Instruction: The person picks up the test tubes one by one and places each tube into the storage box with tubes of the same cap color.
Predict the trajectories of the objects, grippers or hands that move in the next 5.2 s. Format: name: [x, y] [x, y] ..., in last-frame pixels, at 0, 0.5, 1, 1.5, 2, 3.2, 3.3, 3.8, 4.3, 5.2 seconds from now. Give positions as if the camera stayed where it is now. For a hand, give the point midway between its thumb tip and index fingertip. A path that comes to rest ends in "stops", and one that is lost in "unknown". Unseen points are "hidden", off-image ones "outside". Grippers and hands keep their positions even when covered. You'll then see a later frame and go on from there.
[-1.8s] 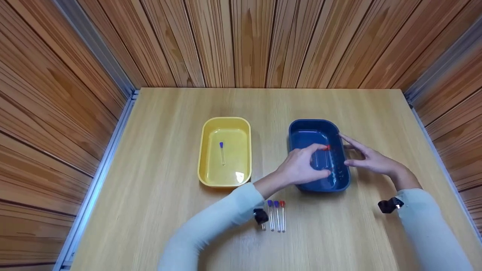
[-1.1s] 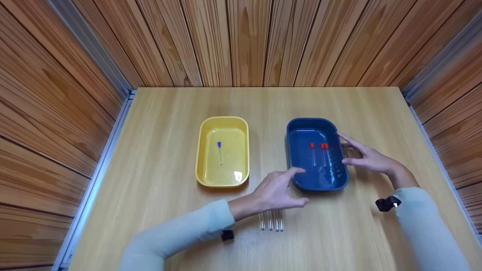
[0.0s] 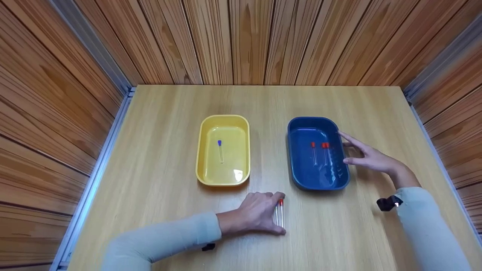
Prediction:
red-capped test tube: [282, 215] [282, 215] [283, 215] [288, 204] [293, 187] [314, 164] [316, 162] [324, 155] [326, 150] [326, 147]
left hand: [287, 215] [286, 217] [287, 216] [294, 206] [299, 187] [321, 163] [323, 162] [331, 155] [332, 149] [332, 146]

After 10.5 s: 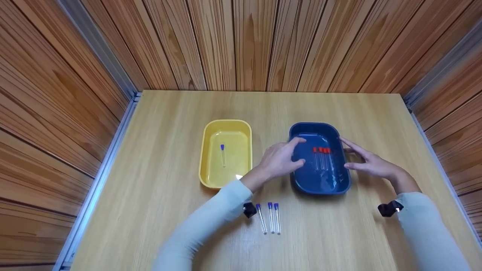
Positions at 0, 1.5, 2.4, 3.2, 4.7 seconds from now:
left hand: [309, 149] [255, 151] [221, 136] [212, 139] [207, 150]

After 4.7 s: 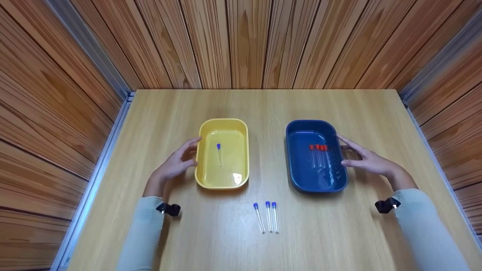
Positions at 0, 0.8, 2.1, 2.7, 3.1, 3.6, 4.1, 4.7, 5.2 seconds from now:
right hand: [344, 148] [345, 147] [322, 147] [298, 162] [281, 173] [266, 188] [261, 201] [260, 216] [261, 219]

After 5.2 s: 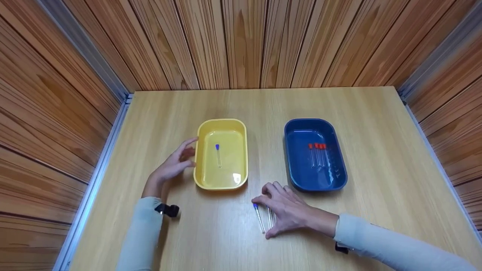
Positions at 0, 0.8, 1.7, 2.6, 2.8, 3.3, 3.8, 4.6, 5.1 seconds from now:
blue-capped test tube: [259, 218] [259, 218] [258, 209] [258, 186] [257, 180] [249, 169] [237, 156] [224, 143] [215, 142]
right hand: [261, 219] [261, 220] [260, 210] [260, 185] [259, 180] [250, 168] [239, 157] [227, 144] [218, 142]

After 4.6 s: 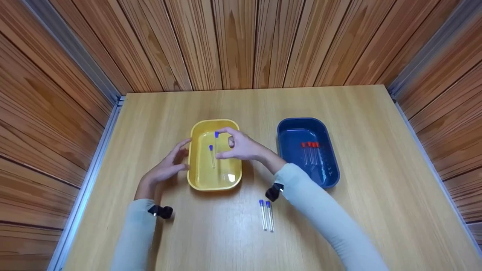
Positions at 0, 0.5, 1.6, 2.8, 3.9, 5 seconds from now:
blue-capped test tube: [217, 144] [208, 143] [206, 154] stops
right hand: [220, 144] [211, 143] [209, 155] [211, 159] [205, 156] [236, 176]

